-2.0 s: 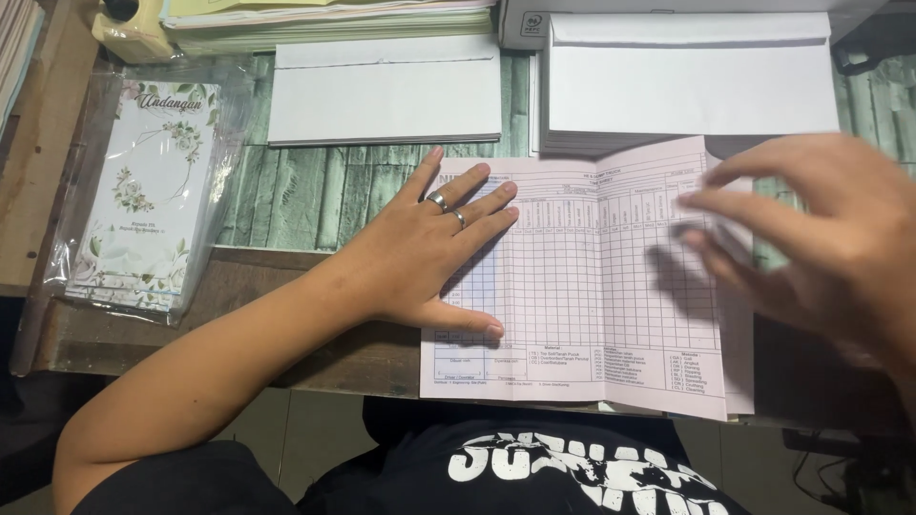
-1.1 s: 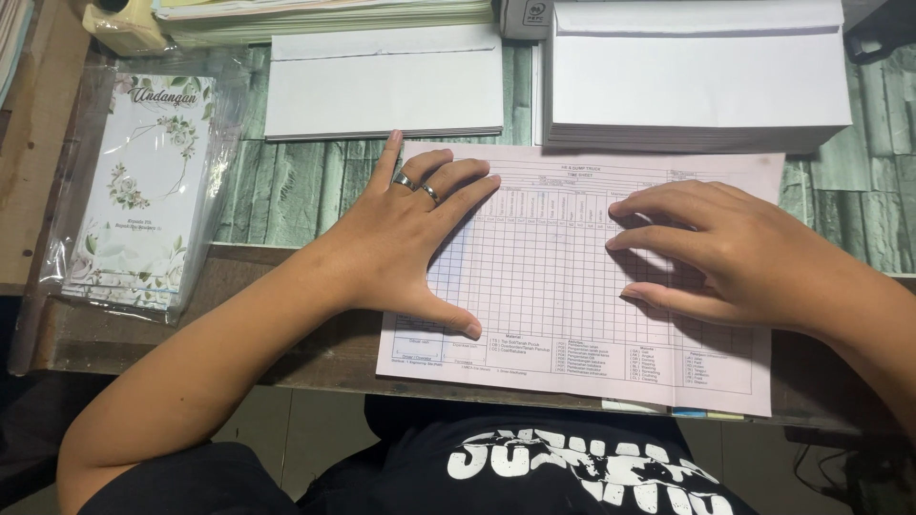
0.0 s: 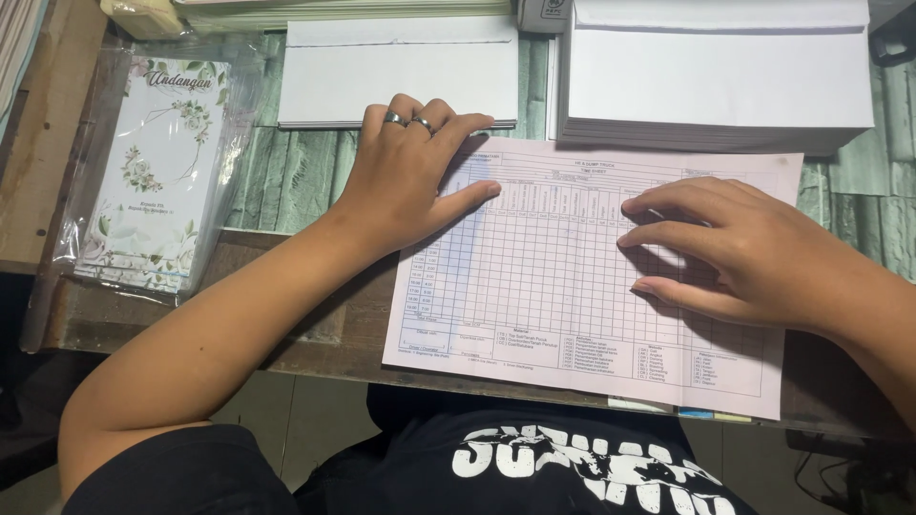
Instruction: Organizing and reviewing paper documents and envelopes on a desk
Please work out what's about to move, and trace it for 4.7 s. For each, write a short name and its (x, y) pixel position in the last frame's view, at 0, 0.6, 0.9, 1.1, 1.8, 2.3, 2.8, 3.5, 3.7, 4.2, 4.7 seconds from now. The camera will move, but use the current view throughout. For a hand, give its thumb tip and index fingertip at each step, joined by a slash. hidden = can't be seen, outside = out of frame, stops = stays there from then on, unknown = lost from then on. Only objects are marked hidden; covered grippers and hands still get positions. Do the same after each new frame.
pink printed form sheet: (594, 275) (596, 271) (594, 268) (567, 266) (562, 265) (565, 274) (567, 280) (560, 278) (562, 277) (556, 269) (552, 275)
left hand: (496, 195)/(486, 126) (500, 319)/(546, 209) (494, 316)/(545, 210) (491, 291)/(524, 223) (571, 382)/(610, 333) (578, 398)/(647, 340) (570, 417)/(641, 346) (587, 447)/(649, 381) (610, 391)/(653, 378) (597, 292)/(630, 223) (594, 297)/(630, 213)
right hand: (643, 292)/(623, 244) (647, 290)/(626, 245) (641, 283)/(625, 237) (623, 304)/(592, 211) (619, 403)/(596, 207) (630, 369)/(614, 183) (644, 297)/(615, 188) (639, 267)/(607, 189) (637, 272)/(608, 187) (618, 346)/(624, 174) (617, 368)/(620, 200)

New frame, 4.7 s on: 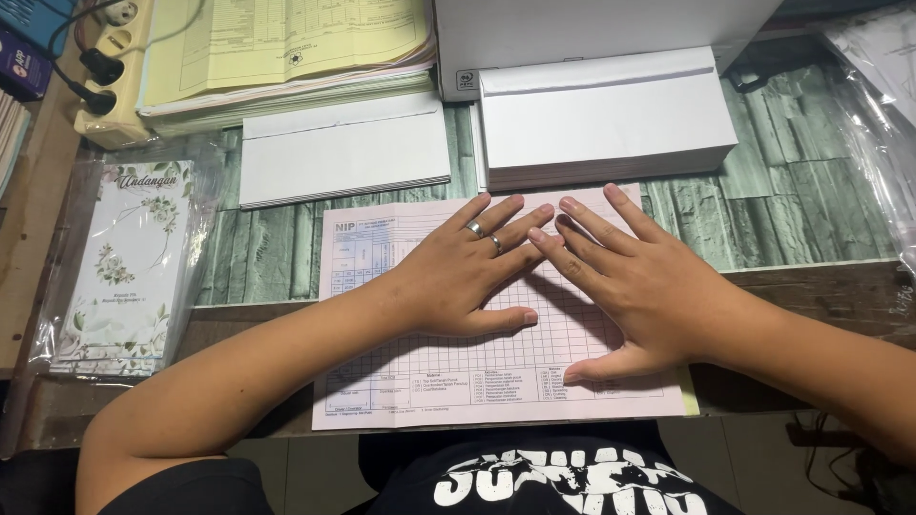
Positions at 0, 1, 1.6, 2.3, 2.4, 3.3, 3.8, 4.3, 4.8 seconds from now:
pink printed form sheet: (494, 308) (490, 305) (495, 308) (465, 306) (469, 304) (450, 305) (437, 307) stops
left hand: (535, 322)/(553, 243) (537, 323)/(562, 264) (540, 503)/(579, 409) (383, 355)/(383, 281) (386, 364)/(383, 280) (411, 398)/(398, 307) (392, 358)/(390, 246) (393, 320)/(391, 231) (392, 320)/(393, 234)
right hand: (565, 383)/(535, 234) (597, 283)/(605, 288) (583, 236)/(575, 223) (522, 378)/(481, 301) (489, 363)/(448, 282) (403, 297)/(346, 258) (455, 357)/(394, 284) (461, 377)/(395, 297) (546, 435)/(477, 386)

